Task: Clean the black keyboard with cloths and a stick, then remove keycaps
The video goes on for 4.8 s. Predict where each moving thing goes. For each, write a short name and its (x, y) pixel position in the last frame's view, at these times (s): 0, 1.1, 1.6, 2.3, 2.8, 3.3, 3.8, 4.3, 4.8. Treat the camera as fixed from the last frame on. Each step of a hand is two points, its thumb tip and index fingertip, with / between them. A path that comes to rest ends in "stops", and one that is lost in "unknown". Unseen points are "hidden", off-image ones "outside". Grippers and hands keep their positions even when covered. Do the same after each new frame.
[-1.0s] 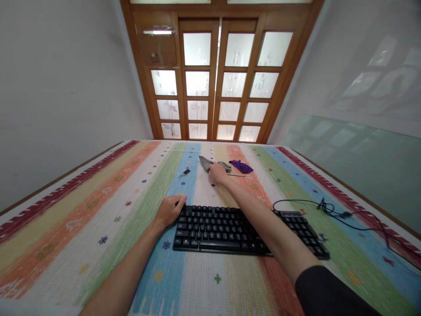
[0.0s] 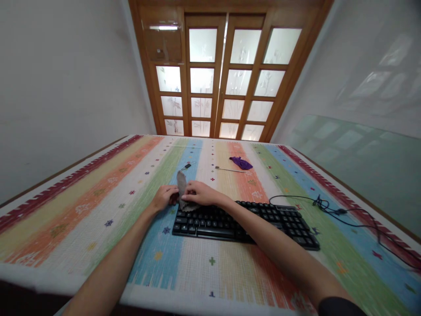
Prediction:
grey cleaning cloth: (185, 195) (184, 195) (185, 192) (189, 195) (188, 191) (193, 194) (194, 189) (199, 194) (209, 195)
right hand: (183, 200)/(185, 201) (178, 197)/(186, 198) (182, 191)/(187, 195) (188, 203)/(189, 196) (188, 194)/(190, 193) (197, 202)/(198, 197) (197, 195)/(196, 194) (204, 199)/(202, 196) (210, 197)/(208, 198)

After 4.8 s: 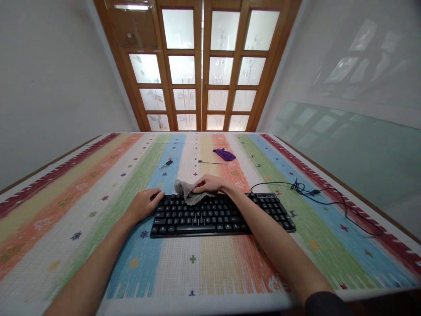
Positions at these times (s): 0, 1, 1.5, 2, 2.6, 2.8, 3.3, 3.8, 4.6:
grey cleaning cloth: (189, 192) (192, 190) (196, 191) (203, 192) (209, 194) (209, 192) (217, 193) (220, 192) (226, 191)
right hand: (191, 194)/(190, 195) (199, 199)/(196, 196) (202, 194)/(199, 193) (209, 194)/(206, 193) (214, 197)/(212, 195) (213, 194)/(212, 194) (222, 197)/(218, 194) (227, 196)/(220, 193) (235, 194)/(231, 192)

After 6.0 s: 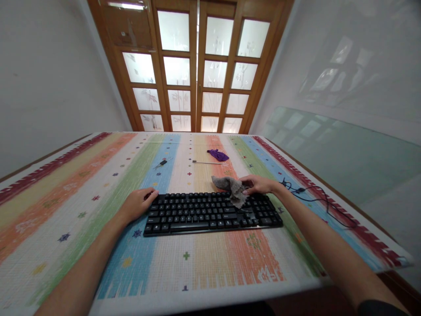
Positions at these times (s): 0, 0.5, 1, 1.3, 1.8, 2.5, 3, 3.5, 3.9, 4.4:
grey cleaning cloth: (232, 189) (234, 189) (230, 190) (228, 189) (226, 188) (225, 187) (225, 186) (222, 180) (184, 197) (154, 213)
right hand: (243, 196)/(236, 192) (245, 195)/(236, 190) (241, 195)/(239, 192) (240, 193)/(236, 192) (238, 194)/(231, 191) (235, 192)/(233, 193) (232, 192)/(234, 194) (229, 186)/(227, 186) (198, 199)/(190, 198) (164, 210)/(151, 206)

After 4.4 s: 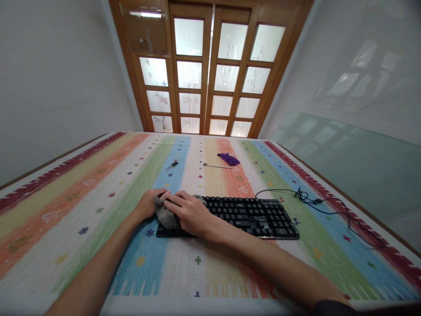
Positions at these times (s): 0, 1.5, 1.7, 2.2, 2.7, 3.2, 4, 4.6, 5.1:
grey cleaning cloth: (167, 213) (191, 210) (198, 210) (220, 210) (234, 209) (248, 211) (271, 212) (253, 211) (255, 216)
left hand: (170, 194)/(168, 202) (171, 193)/(166, 202) (171, 193)/(166, 202) (170, 193)/(166, 202) (171, 193)/(166, 202) (170, 193)/(167, 201) (171, 193)/(167, 202) (175, 198)/(171, 198) (179, 208)/(178, 197)
right hand: (176, 212)/(165, 206) (200, 213)/(195, 211) (209, 213)/(203, 212) (232, 211)/(223, 213) (250, 212)/(232, 204) (266, 215)/(245, 206) (290, 216)/(272, 211) (265, 223)/(246, 204) (265, 224)/(248, 212)

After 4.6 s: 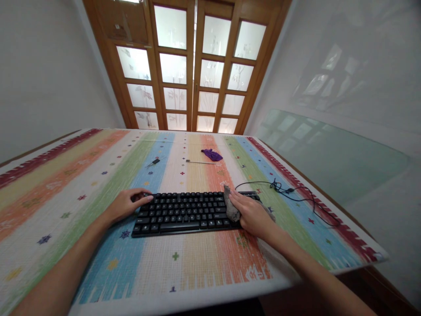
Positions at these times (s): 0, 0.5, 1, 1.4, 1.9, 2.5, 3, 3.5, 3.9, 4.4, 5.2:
grey cleaning cloth: (232, 205) (234, 209) (246, 196) (238, 201) (242, 209) (242, 203) (241, 220) (247, 224) (248, 222) (256, 234) (157, 207)
left hand: (153, 198)/(151, 197) (157, 206)/(157, 196) (155, 202)/(158, 196) (155, 202)/(159, 196) (155, 201)/(159, 196) (156, 201)/(159, 196) (156, 202)/(159, 197) (155, 201)/(158, 196) (153, 198)/(159, 196) (151, 196)/(158, 197) (136, 182)/(154, 191)
right hand: (243, 215)/(226, 198) (243, 215)/(228, 205) (254, 205)/(238, 191) (248, 208)/(234, 201) (253, 215)/(239, 211) (252, 208)/(237, 198) (253, 229)/(230, 212) (234, 242)/(232, 217) (242, 230)/(231, 219) (249, 240)/(233, 228) (160, 217)/(160, 217)

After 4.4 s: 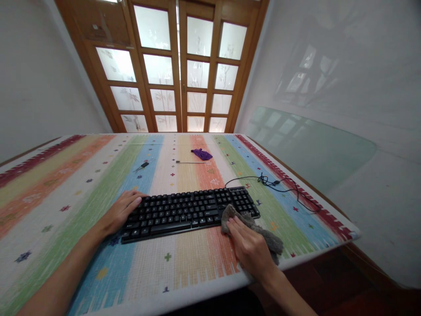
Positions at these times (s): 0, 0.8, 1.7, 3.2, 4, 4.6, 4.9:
grey cleaning cloth: (245, 226) (147, 210) (154, 217) (149, 224) (152, 207) (152, 213) (157, 211)
left hand: (140, 199)/(148, 200) (123, 187)/(144, 195) (141, 199)/(145, 201) (131, 192)/(145, 193) (142, 198)/(143, 188) stops
right hand: (239, 233)/(224, 223) (150, 220)/(150, 220) (133, 241)/(140, 230) (123, 240)/(125, 235) (144, 219)/(140, 217) (162, 216)/(153, 218) (175, 213)/(166, 217)

